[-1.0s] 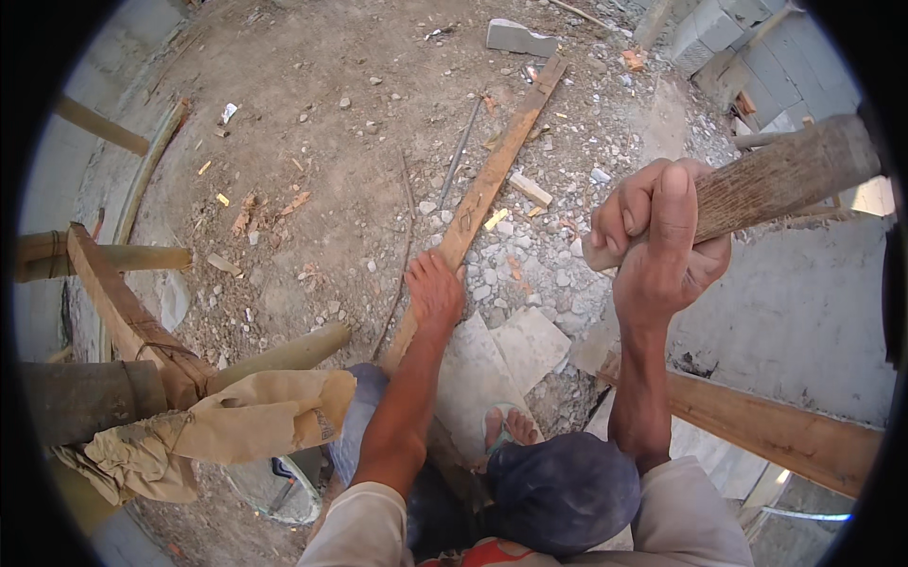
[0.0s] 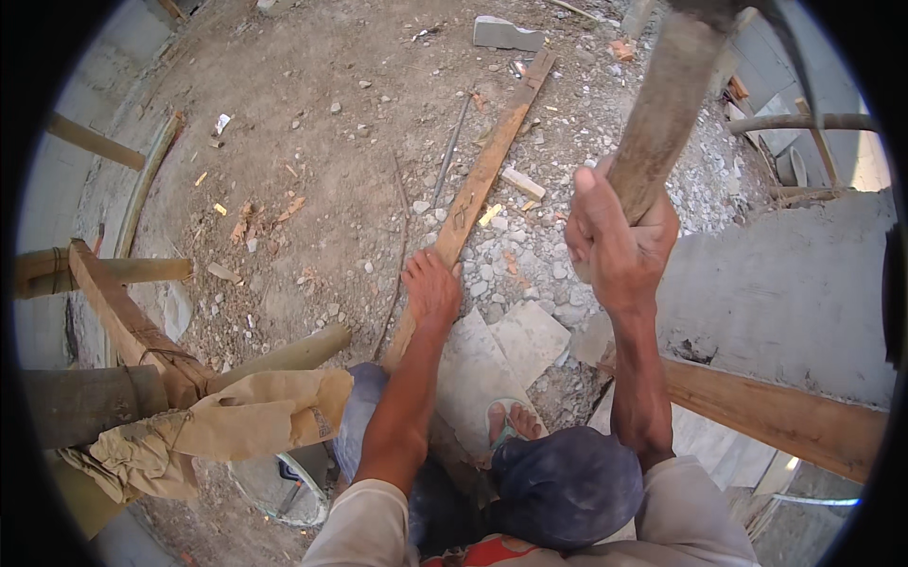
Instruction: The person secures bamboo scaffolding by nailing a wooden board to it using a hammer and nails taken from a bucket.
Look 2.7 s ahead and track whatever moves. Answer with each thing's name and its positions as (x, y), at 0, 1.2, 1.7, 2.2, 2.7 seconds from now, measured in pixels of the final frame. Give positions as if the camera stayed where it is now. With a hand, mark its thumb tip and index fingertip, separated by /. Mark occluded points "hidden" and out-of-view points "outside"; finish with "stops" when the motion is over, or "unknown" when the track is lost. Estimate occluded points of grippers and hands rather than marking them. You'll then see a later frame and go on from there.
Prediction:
long wooden board: (460, 224) (461, 211) (537, 205) hidden hidden
claw hammer with wooden handle: (664, 113) (558, 345) (643, 427) hidden hidden
left hand: (458, 267)/(430, 255) (445, 295)/(413, 281) (492, 353)/(464, 342) unknown
right hand: (573, 186)/(574, 198) (538, 390)/(547, 389) (616, 486)/(625, 476) unknown

